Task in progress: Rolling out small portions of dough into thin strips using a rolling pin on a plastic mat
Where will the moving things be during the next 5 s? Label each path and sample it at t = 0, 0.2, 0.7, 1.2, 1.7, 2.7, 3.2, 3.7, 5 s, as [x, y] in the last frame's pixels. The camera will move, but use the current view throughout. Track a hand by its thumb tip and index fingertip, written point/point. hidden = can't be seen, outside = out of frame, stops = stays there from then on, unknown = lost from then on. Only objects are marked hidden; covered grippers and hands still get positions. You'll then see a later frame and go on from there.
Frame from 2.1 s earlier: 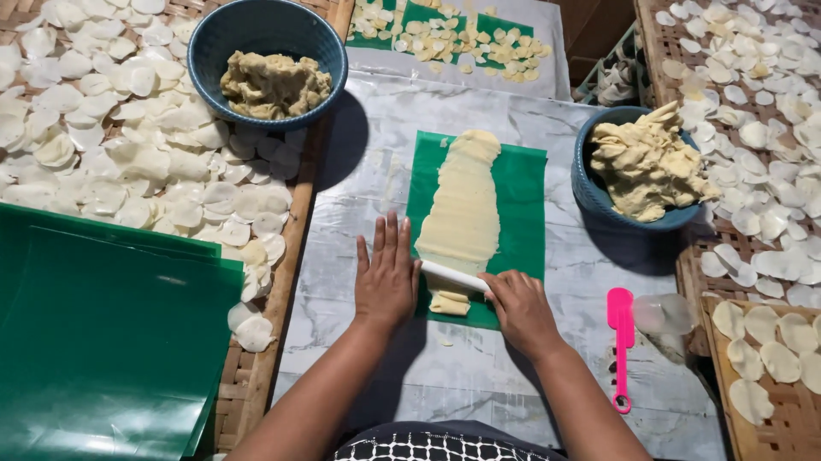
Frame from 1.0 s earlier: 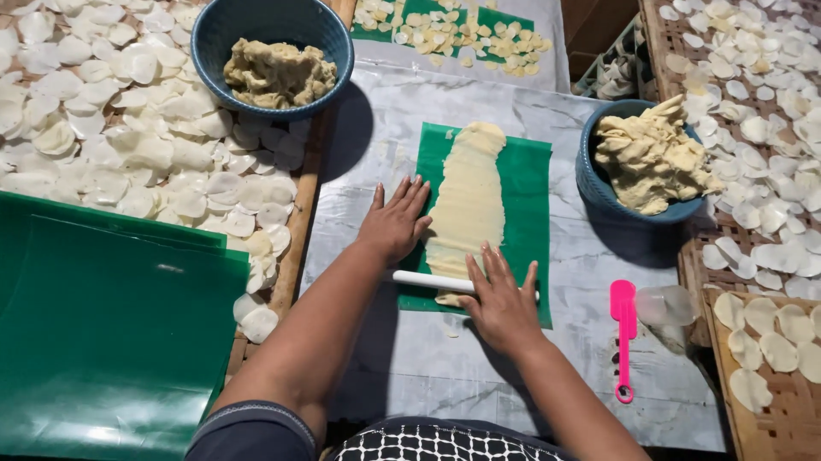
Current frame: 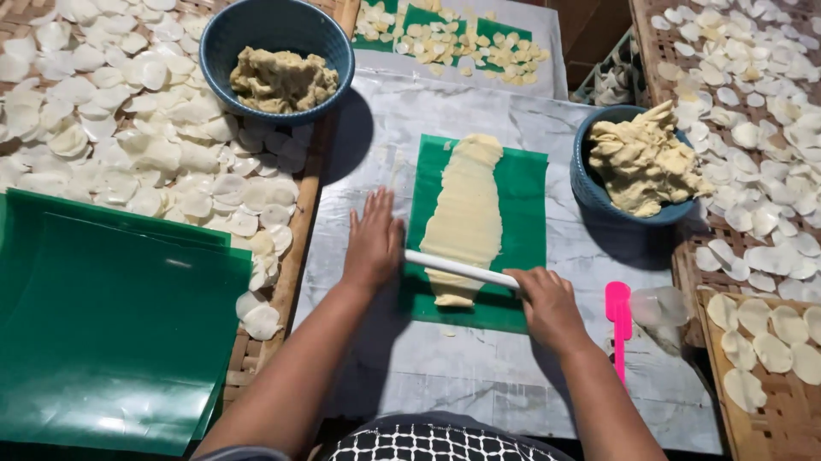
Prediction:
white rolling pin: [472, 271] [467, 275] [438, 235] [473, 274] [471, 275] [474, 299] [454, 272] [456, 282] [463, 275]
left hand: [400, 221]/[391, 192] [406, 311]/[416, 293] [438, 309]/[440, 305] [439, 247]/[437, 215] [431, 246]/[422, 213] [426, 298]/[437, 276] [452, 336]/[467, 312] [436, 351]/[445, 323] [442, 345]/[447, 324]
right hand: [520, 298]/[504, 276] [510, 311]/[503, 276] [474, 275]/[474, 260] [488, 291]/[488, 266] [491, 288]/[482, 271] [487, 307]/[486, 287] [502, 304]/[482, 268] [425, 264]/[437, 228] [440, 256]/[454, 221]

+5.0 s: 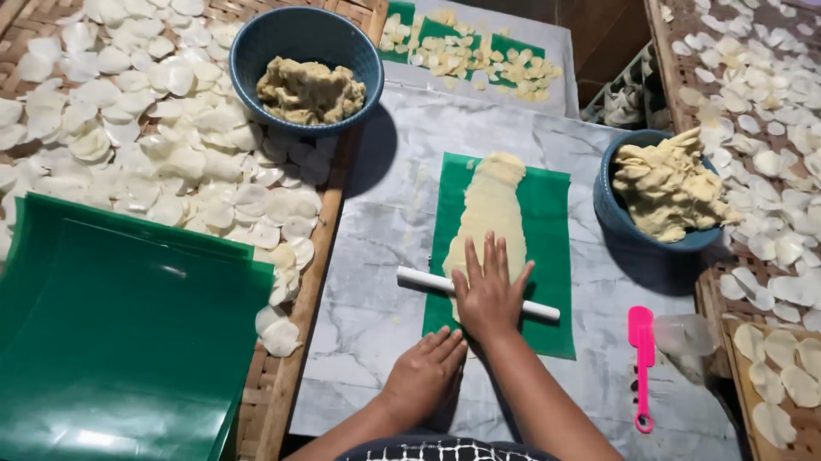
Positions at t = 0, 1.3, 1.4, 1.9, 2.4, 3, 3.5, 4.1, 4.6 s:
white rolling pin: [478, 293] [478, 323] [477, 327] [471, 331] [482, 317] [476, 322] [471, 337] [461, 299] [464, 328]
left hand: [458, 365]/[462, 343] [443, 285]/[431, 251] [447, 305]/[440, 263] [425, 329]/[438, 309] [450, 292]/[446, 257] [444, 314]/[432, 275] [417, 341]/[433, 317] [454, 266]/[432, 232] [437, 309]/[428, 267]
right hand: [455, 273]/[470, 239] [497, 302]/[520, 280] [496, 314]/[523, 283] [517, 353]/[509, 321] [489, 342]/[511, 302] [485, 338]/[513, 301] [512, 353]/[503, 330] [489, 281]/[510, 250] [509, 326]/[516, 297]

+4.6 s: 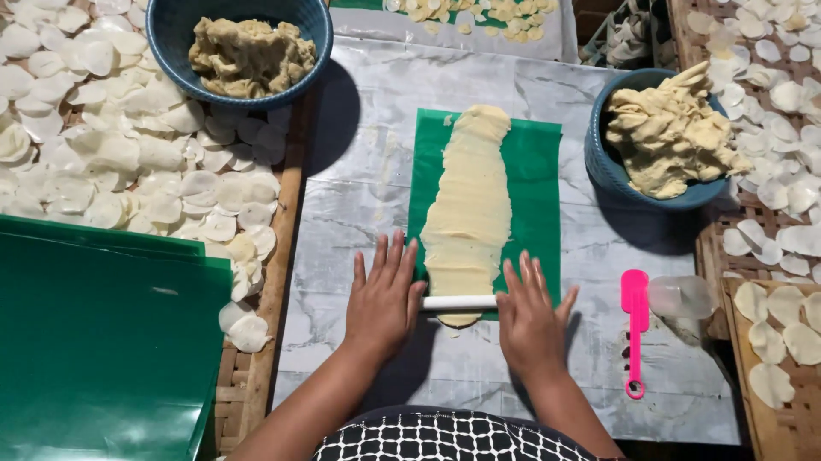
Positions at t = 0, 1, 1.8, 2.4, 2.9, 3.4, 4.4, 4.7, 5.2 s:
white rolling pin: [452, 302] [468, 308] [465, 262] [466, 233] [467, 215] [473, 192] [474, 173] [484, 152] [485, 149]
left hand: [421, 285]/[410, 241] [414, 311]/[428, 288] [412, 278]/[369, 241] [427, 294]/[392, 252] [424, 295]/[392, 253] [427, 299]/[397, 254] stops
right hand: [499, 297]/[506, 265] [522, 329]/[513, 303] [446, 277]/[459, 235] [437, 212]/[446, 176] [438, 176]/[451, 139] [446, 169]/[463, 138] [439, 179]/[467, 141] [460, 116]/[485, 87] [460, 108]/[478, 85]

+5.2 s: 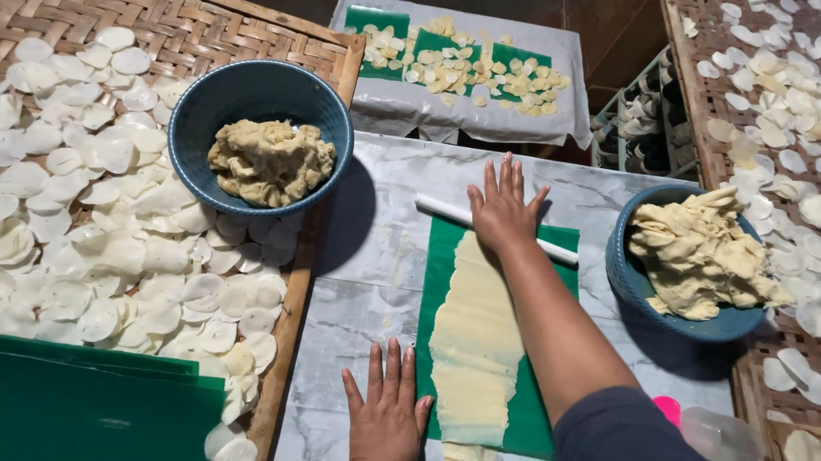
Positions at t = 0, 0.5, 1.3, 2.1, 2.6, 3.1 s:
white rolling pin: [498, 229] [499, 230] [507, 200] [477, 311] [483, 355] [484, 367]
left hand: [431, 399]/[408, 351] [431, 402]/[408, 354] [428, 398]/[407, 351] [385, 370]/[370, 327] [445, 325]/[434, 280] [455, 321]/[438, 277]
right hand: [473, 188]/[492, 163] [468, 189]/[484, 163] [500, 167]/[509, 146] [538, 336]/[513, 300] [510, 341]/[523, 302] [522, 339]/[537, 307]

